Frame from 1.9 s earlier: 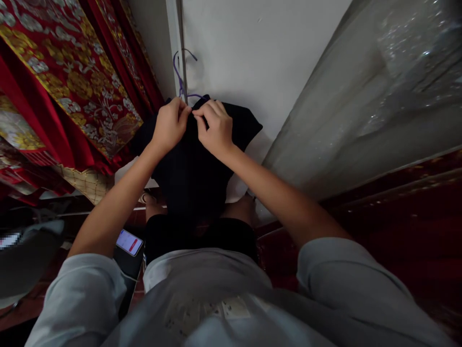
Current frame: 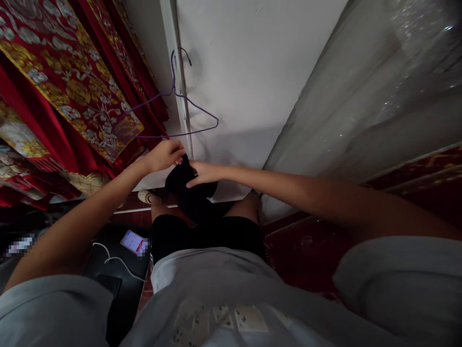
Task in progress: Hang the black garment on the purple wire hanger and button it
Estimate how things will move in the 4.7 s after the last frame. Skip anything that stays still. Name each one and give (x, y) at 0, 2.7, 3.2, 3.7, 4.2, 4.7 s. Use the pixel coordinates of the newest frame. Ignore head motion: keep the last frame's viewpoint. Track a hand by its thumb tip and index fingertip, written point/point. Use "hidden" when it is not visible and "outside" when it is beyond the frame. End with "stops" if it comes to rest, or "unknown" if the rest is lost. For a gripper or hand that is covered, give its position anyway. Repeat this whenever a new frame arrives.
black garment: (189, 188) (197, 154) (197, 136) (190, 193) (190, 164) (190, 152)
purple wire hanger: (173, 108) (176, 100) (157, 91) (171, 138) (212, 99) (179, 95)
left hand: (183, 151)/(181, 156) (162, 97)/(158, 103) (153, 100)/(145, 102) (192, 128)/(189, 128) (148, 117)/(164, 133) (153, 161)/(152, 161)

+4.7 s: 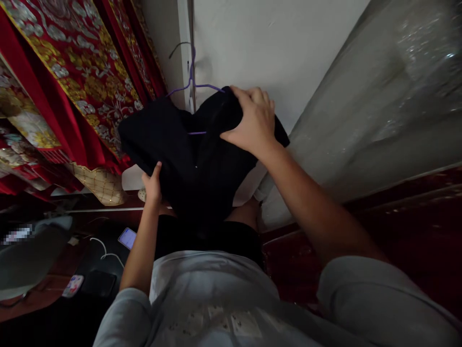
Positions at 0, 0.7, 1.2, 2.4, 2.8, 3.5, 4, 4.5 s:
black garment: (196, 154) (189, 155) (187, 148) (201, 152) (210, 153) (195, 149) (216, 169) (208, 184)
left hand: (159, 160)/(158, 160) (164, 182)/(161, 188) (172, 184)/(171, 188) (211, 185)/(207, 180) (214, 143)/(211, 138) (124, 101)/(138, 115) (185, 153)/(185, 160) (199, 161)/(201, 164)
right hand: (221, 131)/(230, 89) (215, 148)/(228, 127) (194, 173)/(195, 179) (208, 138)/(216, 149) (215, 93)/(217, 105) (204, 148)/(207, 157) (216, 166)/(216, 172) (208, 155)/(214, 161)

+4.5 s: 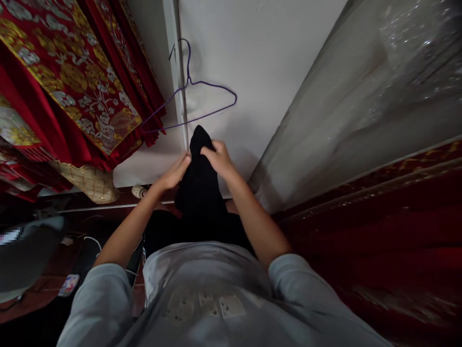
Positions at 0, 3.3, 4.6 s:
black garment: (200, 178) (203, 145) (194, 153)
purple wire hanger: (188, 98) (185, 89) (187, 93)
left hand: (190, 155)/(192, 159) (171, 93)/(167, 99) (150, 116)/(150, 109)
right hand: (199, 149)/(204, 154) (267, 68)/(247, 76) (256, 87)/(243, 93)

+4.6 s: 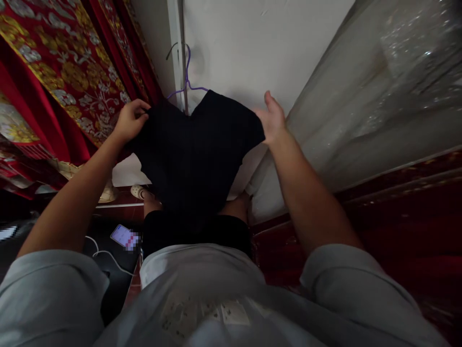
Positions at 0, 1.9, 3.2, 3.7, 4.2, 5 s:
black garment: (193, 154) (196, 151) (193, 145) (195, 151) (192, 151) (187, 159)
left hand: (151, 116)/(151, 109) (189, 180)/(185, 184) (200, 192)/(201, 195) (194, 147)/(189, 130) (190, 95)/(186, 101) (147, 170)/(143, 172)
right hand: (257, 90)/(244, 96) (262, 105)/(253, 110) (203, 152)/(200, 155) (190, 96)/(194, 100) (191, 105)/(190, 108) (194, 172)/(195, 171)

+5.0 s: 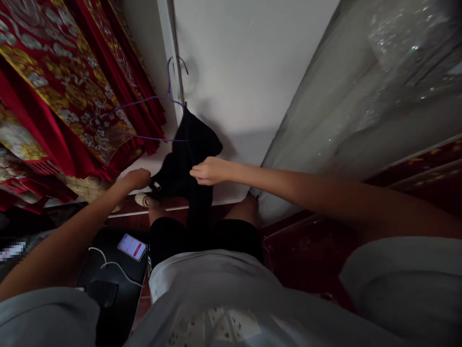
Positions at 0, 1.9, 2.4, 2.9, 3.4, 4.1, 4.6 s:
black garment: (189, 164) (192, 169) (195, 162) (198, 155) (188, 176) (174, 192) (200, 148)
purple wire hanger: (167, 110) (187, 107) (181, 103) (175, 100) (150, 115) (171, 138) (196, 86)
left hand: (151, 178)/(147, 180) (168, 120)/(169, 116) unknown

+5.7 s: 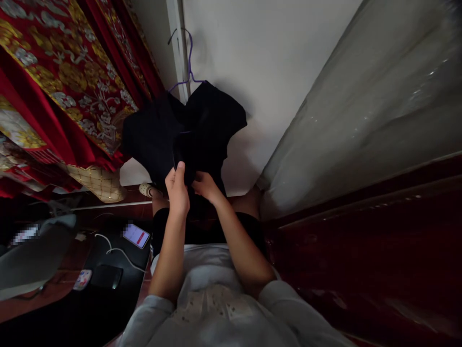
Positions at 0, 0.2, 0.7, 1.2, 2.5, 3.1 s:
black garment: (188, 140) (187, 138) (204, 133) (204, 131) (205, 135) (205, 136)
left hand: (181, 161)/(185, 173) (181, 163)/(183, 171) (212, 183)/(211, 174) (208, 177)/(210, 170) (215, 131)/(213, 135) (190, 82)/(186, 88)
right hand: (186, 177)/(188, 181) (195, 180)/(203, 191) (205, 168)/(213, 181) (207, 180)/(212, 178) (204, 181)/(219, 185) (194, 149)/(193, 150)

